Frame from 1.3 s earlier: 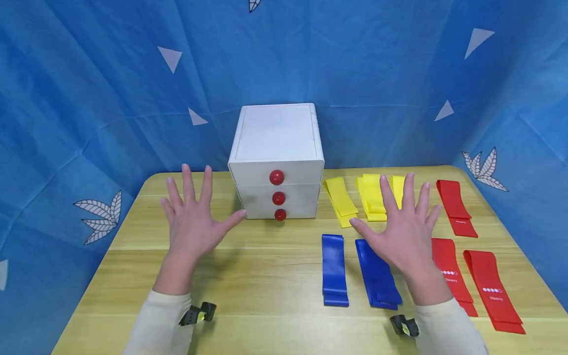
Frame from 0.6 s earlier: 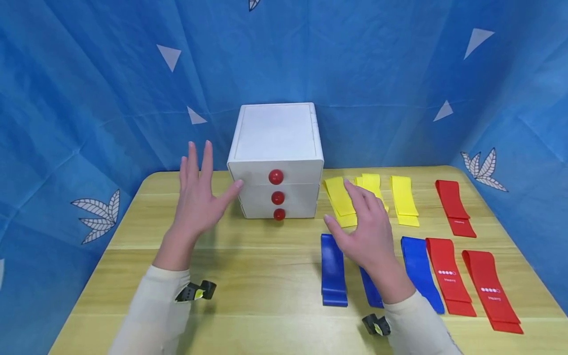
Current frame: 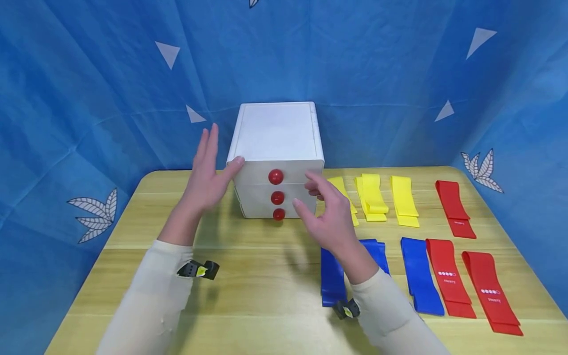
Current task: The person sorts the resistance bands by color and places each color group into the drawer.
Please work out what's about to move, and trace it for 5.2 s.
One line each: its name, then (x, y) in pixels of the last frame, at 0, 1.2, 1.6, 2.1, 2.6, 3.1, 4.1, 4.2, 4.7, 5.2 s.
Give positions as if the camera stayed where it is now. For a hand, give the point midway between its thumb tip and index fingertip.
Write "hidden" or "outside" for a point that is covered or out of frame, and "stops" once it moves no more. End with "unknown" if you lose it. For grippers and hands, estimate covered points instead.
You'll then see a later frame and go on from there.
white drawer with red knob: (276, 174) (276, 173) (276, 173) (276, 173) (276, 177) (275, 180) (275, 191) (274, 192) (274, 198) (273, 203)
left hand: (231, 140) (238, 133) (245, 137) stops
right hand: (302, 187) (276, 176) (275, 177) (274, 176) (275, 181) (274, 185) (273, 197) (274, 198) (273, 205) (272, 211)

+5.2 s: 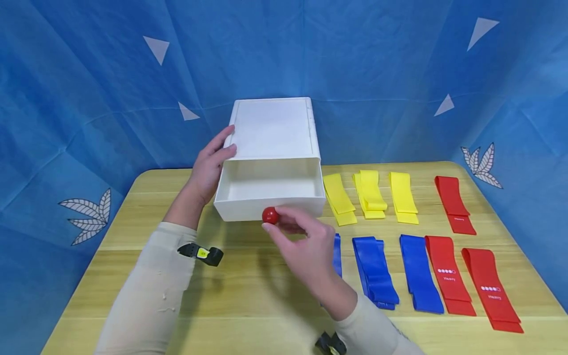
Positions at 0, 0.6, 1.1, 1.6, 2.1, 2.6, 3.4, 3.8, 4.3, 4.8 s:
white drawer with red knob: (270, 208) (269, 218) stops
blue resistance band: (338, 260) (338, 260) (338, 260) (338, 260) (338, 260) (338, 260) (338, 260) (338, 260) (329, 270) (330, 271)
right hand: (269, 217) (269, 228) (270, 235) (281, 242) (312, 252) (327, 244) (327, 231) (327, 232) (329, 235) (330, 237)

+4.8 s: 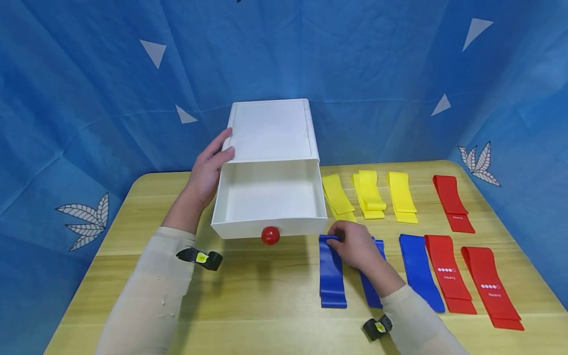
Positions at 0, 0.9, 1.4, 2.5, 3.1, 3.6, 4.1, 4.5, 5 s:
blue resistance band: (332, 271) (334, 259) (338, 235) (344, 171) (308, 152) (261, 168) (237, 188) (256, 188) (272, 190)
right hand: (330, 238) (340, 232) (348, 217) (358, 151) (323, 125) (270, 145) (241, 166) (263, 163) (282, 162)

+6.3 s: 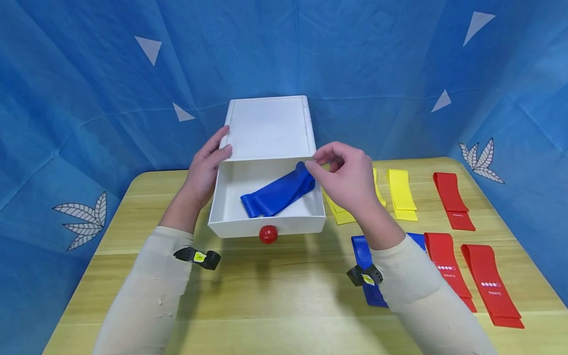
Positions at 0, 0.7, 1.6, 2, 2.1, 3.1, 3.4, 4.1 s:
blue resistance band: (366, 265) (366, 265) (366, 265) (366, 265) (366, 265) (376, 271) stops
right hand: (313, 162) (340, 180) (360, 214) (366, 224) (367, 227) (368, 239) (369, 241) (372, 235)

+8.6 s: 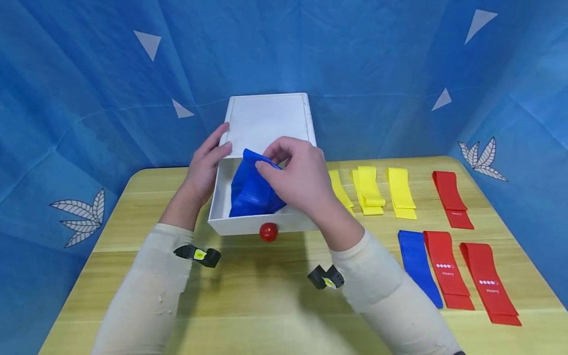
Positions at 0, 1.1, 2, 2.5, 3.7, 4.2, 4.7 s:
blue resistance band: (251, 187) (279, 182) (286, 190) stops
blue resistance band: (419, 267) (419, 267) (419, 267) (419, 267) (419, 267) (419, 267) (444, 285)
right hand: (263, 162) (305, 167) (324, 171) (354, 182) (405, 215) (413, 231) (416, 236)

